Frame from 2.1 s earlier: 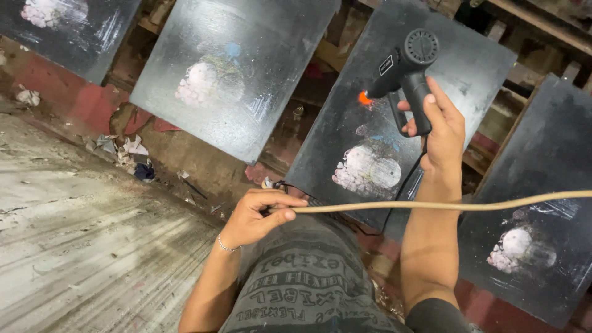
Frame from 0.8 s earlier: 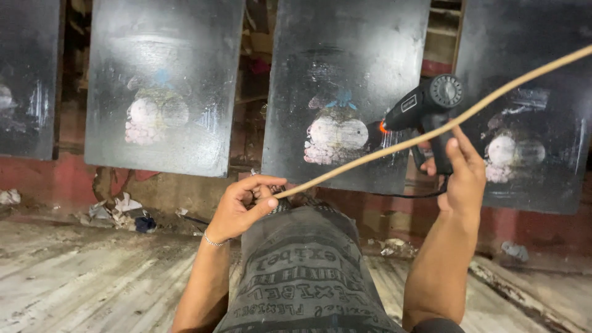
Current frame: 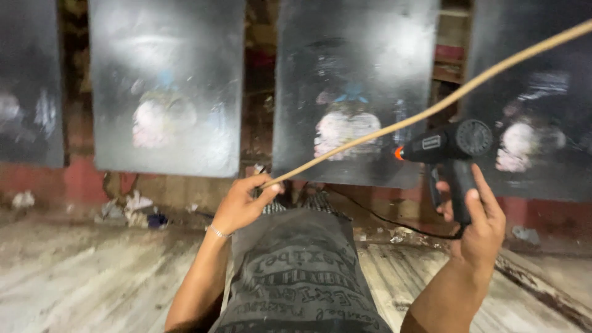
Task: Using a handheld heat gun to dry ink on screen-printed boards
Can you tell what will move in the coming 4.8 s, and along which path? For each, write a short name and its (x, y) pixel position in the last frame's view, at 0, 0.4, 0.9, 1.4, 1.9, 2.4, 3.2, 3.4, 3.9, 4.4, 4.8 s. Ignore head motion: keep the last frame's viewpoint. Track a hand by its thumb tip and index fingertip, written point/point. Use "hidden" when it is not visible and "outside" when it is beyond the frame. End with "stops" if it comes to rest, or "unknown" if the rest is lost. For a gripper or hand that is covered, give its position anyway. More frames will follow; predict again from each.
black heat gun with orange nozzle: (450, 153) (312, 141) (144, 116) (167, 99) (94, 122) (92, 143) (176, 114) (168, 89) (159, 99) (184, 80) (186, 115)
beige extension cord with cloth-wrapped socket: (421, 116) (283, 187) (104, 239) (63, 228) (71, 245) (74, 226) (96, 187) (132, 162) (166, 167) (159, 183) (145, 192)
left hand: (277, 186)/(283, 194) (194, 205)/(185, 221) (57, 253)/(53, 248) (16, 239)/(21, 247) (32, 250)/(44, 251) (37, 234)/(52, 232) (40, 208)/(46, 216) (41, 205)/(64, 215) (61, 208)/(80, 217) (65, 218)/(86, 226) (68, 217)/(72, 225)
right hand: (471, 190)/(476, 167) (333, 185)/(341, 156) (152, 155)/(172, 129) (179, 134)/(193, 110) (109, 155)/(122, 127) (105, 175)/(117, 146) (178, 148)/(205, 126) (168, 127)/(200, 104) (163, 134)/(193, 110) (189, 116)/(216, 95) (195, 151)/(215, 127)

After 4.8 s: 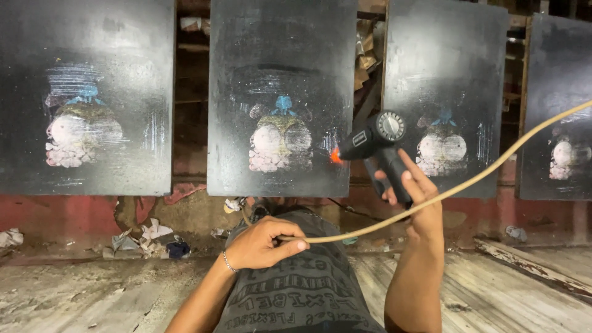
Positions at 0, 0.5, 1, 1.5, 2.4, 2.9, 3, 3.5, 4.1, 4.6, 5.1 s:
black heat gun with orange nozzle: (377, 142) (375, 110) (365, 126) (368, 144) (77, 183) outside outside (38, 173) (17, 177) (74, 164) (91, 137)
beige extension cord with cloth-wrapped socket: (407, 214) (403, 212) (406, 220) (374, 212) (108, 283) outside outside (58, 298) outside outside outside
left hand: (307, 243)/(302, 252) (306, 243)/(305, 251) (309, 258)/(309, 249) (294, 243)/(292, 247) (61, 291)/(65, 288) outside outside outside outside outside outside
right hand: (407, 174)/(403, 151) (401, 146)/(401, 123) (395, 158)/(391, 136) (404, 178)/(398, 155) (96, 219)/(112, 183) (7, 213)/(23, 176) (6, 213)/(23, 177) (54, 219)/(71, 181) (34, 218)/(55, 180) (72, 219)/(112, 179) (93, 183)/(129, 150)

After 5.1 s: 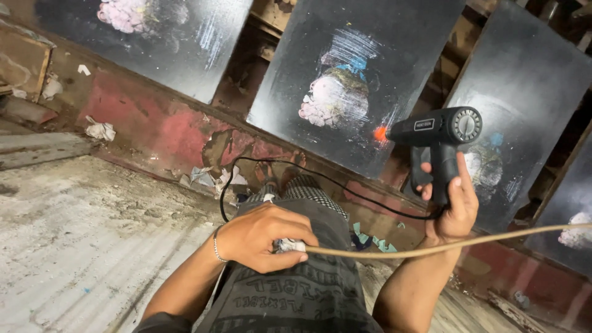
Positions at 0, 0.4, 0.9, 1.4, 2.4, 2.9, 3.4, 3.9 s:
black heat gun with orange nozzle: (439, 132) (450, 115) (467, 99) (447, 121) (459, 70) (407, 26) outside (392, 4)
beige extension cord with cloth-wrapped socket: (430, 251) (450, 239) (473, 227) (478, 222) (471, 226) (455, 218) (450, 213) (454, 213)
left hand: (308, 254)/(313, 251) (324, 244)/(330, 241) (351, 243)/(354, 241) (351, 232)/(362, 231) (345, 241)/(349, 236) (333, 237)/(337, 230) (329, 233)/(334, 226) (333, 229)/(339, 224)
right hand: (455, 179)/(462, 155) (468, 160)/(470, 138) (487, 145)/(487, 119) (479, 167)/(472, 138) (488, 116)/(484, 89) (440, 64)/(435, 39) (406, 32)/(401, 5) (425, 37)/(420, 14)

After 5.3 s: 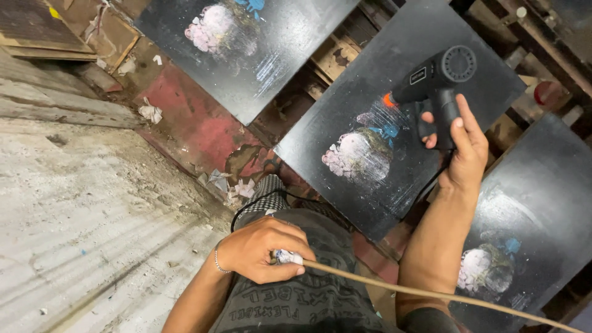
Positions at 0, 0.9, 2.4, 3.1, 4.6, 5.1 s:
black heat gun with orange nozzle: (437, 80) (419, 114) (225, 98) (249, 14) (242, 18) outside
beige extension cord with cloth-wrapped socket: (426, 293) (429, 299) (161, 222) (167, 171) (149, 75) (152, 78)
left hand: (305, 268)/(313, 264) (310, 272)/(317, 268) (84, 199)/(132, 195) (99, 147)/(89, 146) (64, 71)/(75, 76) (64, 73)/(83, 83)
right hand: (455, 118)/(460, 97) (442, 154)/(443, 129) (217, 147)/(251, 125) (246, 58)/(277, 41) (225, 52)/(264, 46) (255, 18)/(291, 9)

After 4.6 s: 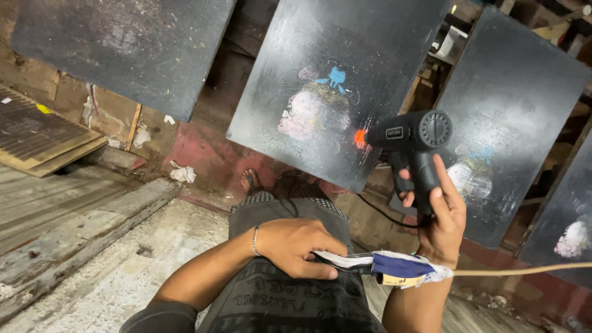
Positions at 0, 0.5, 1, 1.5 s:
black heat gun with orange nozzle: (413, 139) (431, 95) (410, 138) (407, 161)
right hand: (435, 190)/(438, 157) (448, 147)/(455, 116) (432, 187)/(434, 156) (434, 212)/(435, 177)

